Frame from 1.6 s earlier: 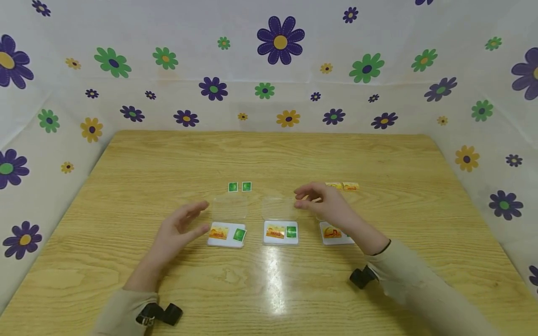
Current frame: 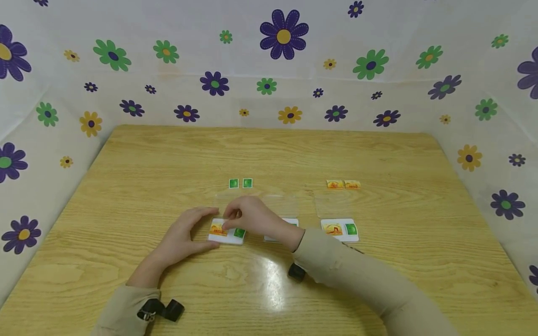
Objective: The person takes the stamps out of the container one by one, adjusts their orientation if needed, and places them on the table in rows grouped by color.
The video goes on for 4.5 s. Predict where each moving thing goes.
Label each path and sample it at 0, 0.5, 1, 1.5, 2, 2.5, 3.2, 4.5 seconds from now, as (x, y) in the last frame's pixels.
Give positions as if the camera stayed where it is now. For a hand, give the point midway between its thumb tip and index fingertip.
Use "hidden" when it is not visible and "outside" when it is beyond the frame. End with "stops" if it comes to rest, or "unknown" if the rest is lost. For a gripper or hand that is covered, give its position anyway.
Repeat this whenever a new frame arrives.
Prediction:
yellow-orange stamp: (219, 230) (218, 229) (218, 228) (227, 222) (257, 205) (290, 193) (318, 183) (317, 185)
right hand: (226, 222) (224, 229) (225, 229) (234, 221) (261, 205) (294, 193) (321, 182) (320, 183)

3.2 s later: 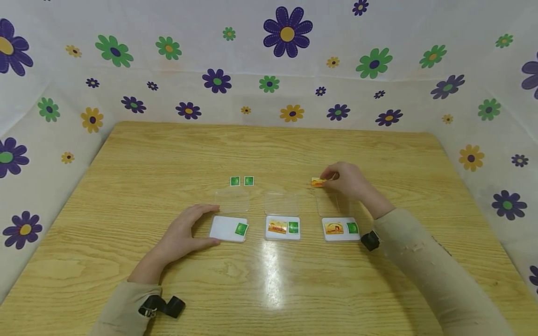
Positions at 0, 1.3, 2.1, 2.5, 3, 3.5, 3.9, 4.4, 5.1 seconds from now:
green stamp: (241, 229) (241, 229) (241, 229) (241, 229) (241, 229) (241, 229) (242, 228) (245, 225) (251, 191)
right hand: (322, 181) (321, 182) (283, 197) (255, 215) (248, 227) (248, 228) (248, 225) (249, 219) (257, 188)

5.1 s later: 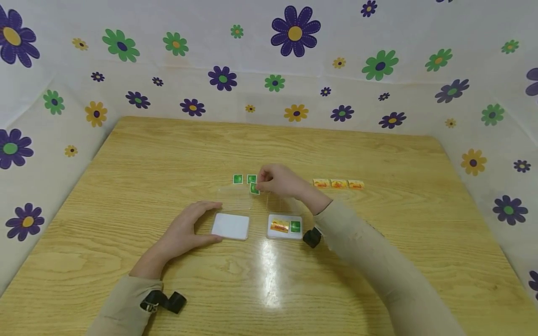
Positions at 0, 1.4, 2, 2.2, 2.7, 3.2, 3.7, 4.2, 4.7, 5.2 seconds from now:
green stamp: (255, 189) (264, 179) stops
right hand: (260, 186) (268, 176) (268, 177) (267, 177) (268, 176) (273, 185) (283, 209) (286, 219) (284, 222) (283, 224)

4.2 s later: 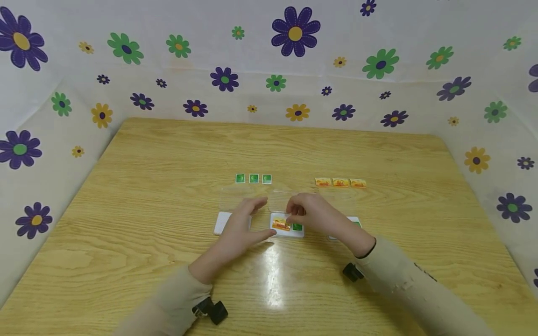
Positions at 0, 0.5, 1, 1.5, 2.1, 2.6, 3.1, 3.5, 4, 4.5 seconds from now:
yellow-orange stamp: (282, 224) (282, 224) (281, 224) (280, 224) (284, 217) (316, 197) (353, 184) (370, 181) (375, 185) (374, 184)
left hand: (273, 214) (281, 213) (281, 218) stops
right hand: (288, 218) (286, 220) (284, 222) (282, 223) (288, 217) (318, 197) (354, 184) (370, 180) (375, 181) (373, 183)

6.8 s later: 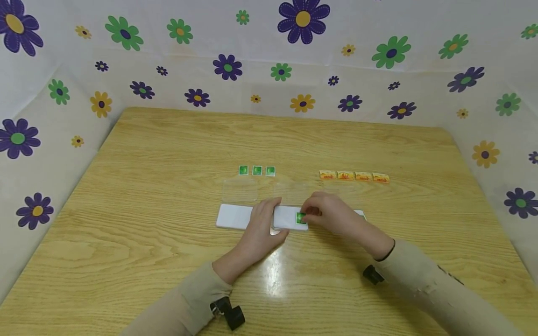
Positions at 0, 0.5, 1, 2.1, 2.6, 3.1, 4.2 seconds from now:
green stamp: (301, 217) (301, 218) (301, 219) (288, 177) (282, 171) stops
right hand: (302, 216) (301, 217) (302, 218) (291, 177) (283, 170) (282, 171) (287, 170)

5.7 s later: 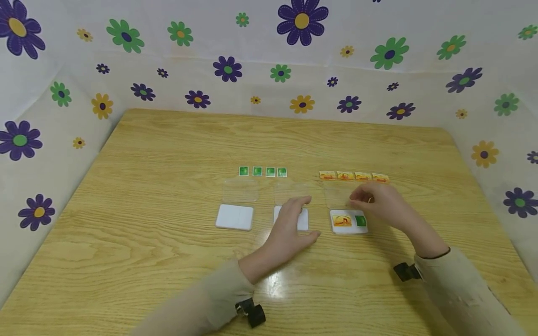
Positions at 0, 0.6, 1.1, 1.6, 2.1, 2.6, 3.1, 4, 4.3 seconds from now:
yellow-orange stamp: (342, 220) (342, 220) (342, 220) (342, 220) (342, 220) (342, 220) (359, 203) (398, 178) (399, 179)
left hand: (315, 213) (337, 215) (339, 214) (342, 214) (341, 217) (338, 218) stops
right hand: (348, 202) (345, 209) (344, 212) (344, 214) (345, 217) (344, 217) (361, 203) (398, 177) (398, 179)

